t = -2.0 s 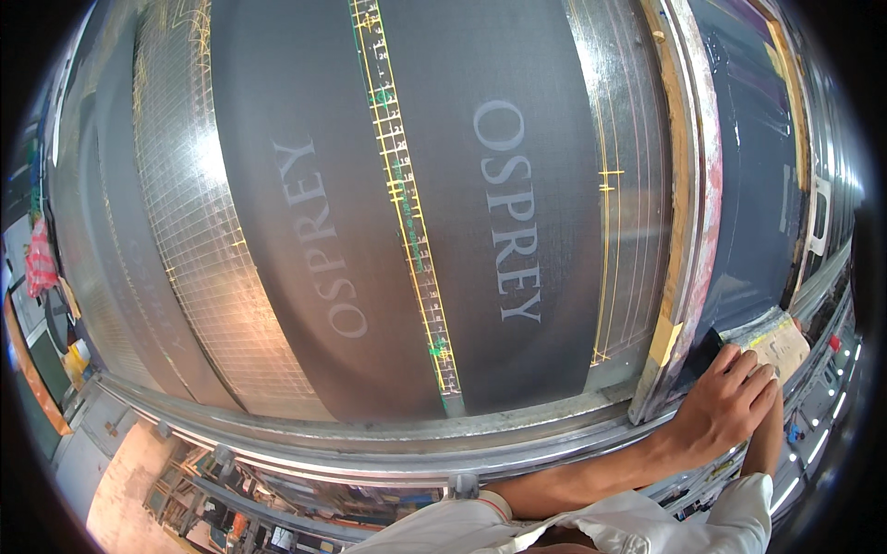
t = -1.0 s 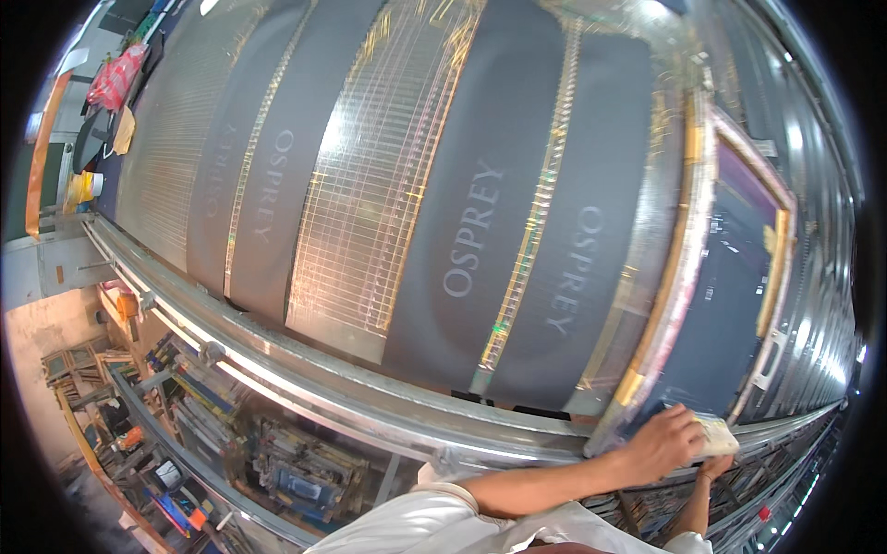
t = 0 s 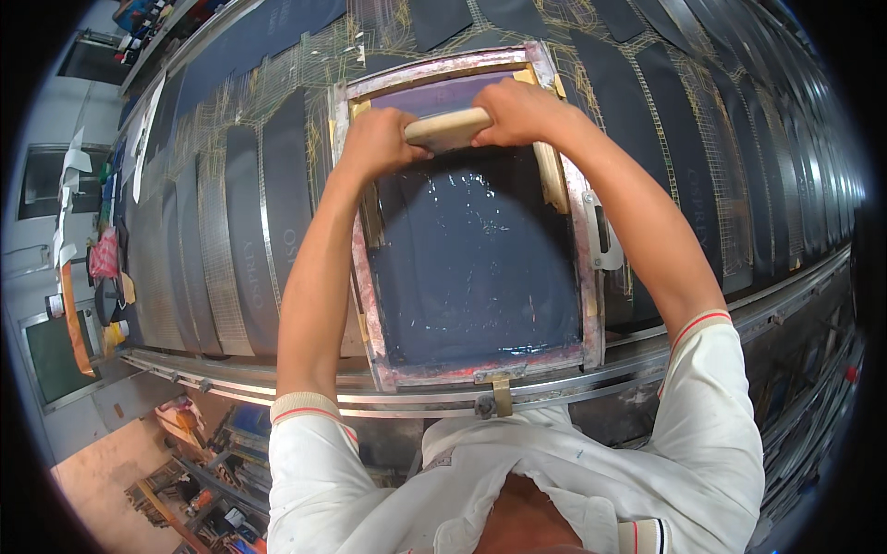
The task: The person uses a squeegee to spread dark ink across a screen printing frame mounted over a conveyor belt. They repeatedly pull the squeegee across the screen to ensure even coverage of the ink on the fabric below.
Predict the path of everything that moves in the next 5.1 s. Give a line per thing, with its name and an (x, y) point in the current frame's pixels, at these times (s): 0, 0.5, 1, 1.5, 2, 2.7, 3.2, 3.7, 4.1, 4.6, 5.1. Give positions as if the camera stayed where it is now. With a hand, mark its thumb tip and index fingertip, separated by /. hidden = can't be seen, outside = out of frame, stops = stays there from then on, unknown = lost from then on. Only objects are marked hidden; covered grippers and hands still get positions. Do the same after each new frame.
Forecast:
wooden-handled squeegee: (446, 129) (478, 247) (470, 204) (449, 129) (484, 325) (387, 328) (298, 371) (271, 236) (267, 181) (293, 346) (267, 170)
screen printing frame: (471, 222) (471, 222) (471, 222) (471, 222) (471, 222) (380, 224) (315, 242) (312, 254) stops
left hand: (428, 156)/(418, 131) (449, 266)/(444, 248) (444, 227)/(433, 210) (432, 160)/(421, 132) (455, 333)/(455, 325) (357, 341)/(357, 328) (276, 378)/(276, 365) (250, 248)/(250, 236) (254, 205)/(250, 183) (278, 351)/(272, 347) (252, 195)/(248, 171)
right hand: (479, 143)/(487, 121) (510, 256)/(515, 240) (501, 216)/(513, 199) (484, 148)/(488, 125) (518, 319)/(524, 281) (501, 172)/(502, 176) (379, 201)/(389, 199) (297, 212)/(317, 192) (288, 188)/(293, 166) (313, 348)/(314, 341) (289, 175)/(292, 153)

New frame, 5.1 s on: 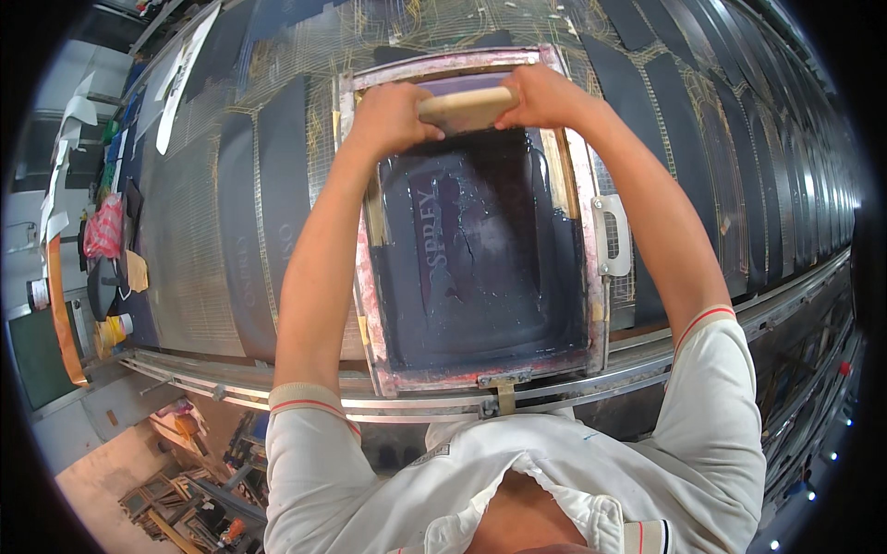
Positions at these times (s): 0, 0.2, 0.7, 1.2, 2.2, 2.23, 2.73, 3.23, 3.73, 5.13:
wooden-handled squeegee: (466, 108) (467, 108) (496, 334) (465, 118) (496, 334) (501, 338) (399, 332) (288, 364) (268, 247) (263, 169)
screen printing frame: (474, 224) (474, 224) (474, 224) (474, 224) (477, 222) (476, 221) (393, 205) (301, 238) (281, 256) (281, 256)
left hand: (438, 134)/(430, 104) (439, 138)/(430, 109) (459, 346)/(460, 338) (438, 148)/(431, 115) (462, 349)/(461, 334) (460, 350)/(461, 336) (373, 341)/(367, 332) (268, 371)/(266, 364) (246, 261)/(248, 250) (247, 198)/(241, 180)
right hand: (501, 122)/(502, 98) (502, 125)/(500, 101) (526, 331)/(535, 323) (504, 136)/(506, 106) (629, 192)/(634, 184) (622, 186)/(626, 181) (529, 164)/(529, 170) (388, 192)/(398, 194) (321, 207)/(337, 187) (287, 182)/(294, 159)

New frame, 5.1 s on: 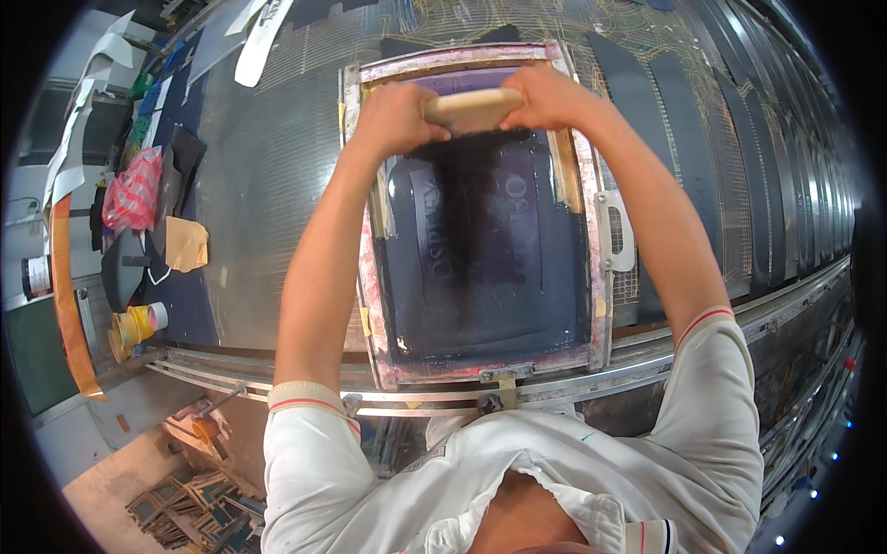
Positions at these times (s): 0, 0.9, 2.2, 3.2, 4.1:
wooden-handled squeegee: (471, 109) (500, 333) (470, 308) (478, 337) (473, 165)
left hand: (444, 140)/(431, 117) (459, 334)/(460, 333) (448, 322)/(442, 308) (434, 355)/(449, 345) (431, 176)/(441, 163)
right hand: (505, 131)/(508, 109) (528, 330)/(536, 322) (503, 326)/(511, 300) (593, 166)/(591, 160) (612, 170)/(612, 169)

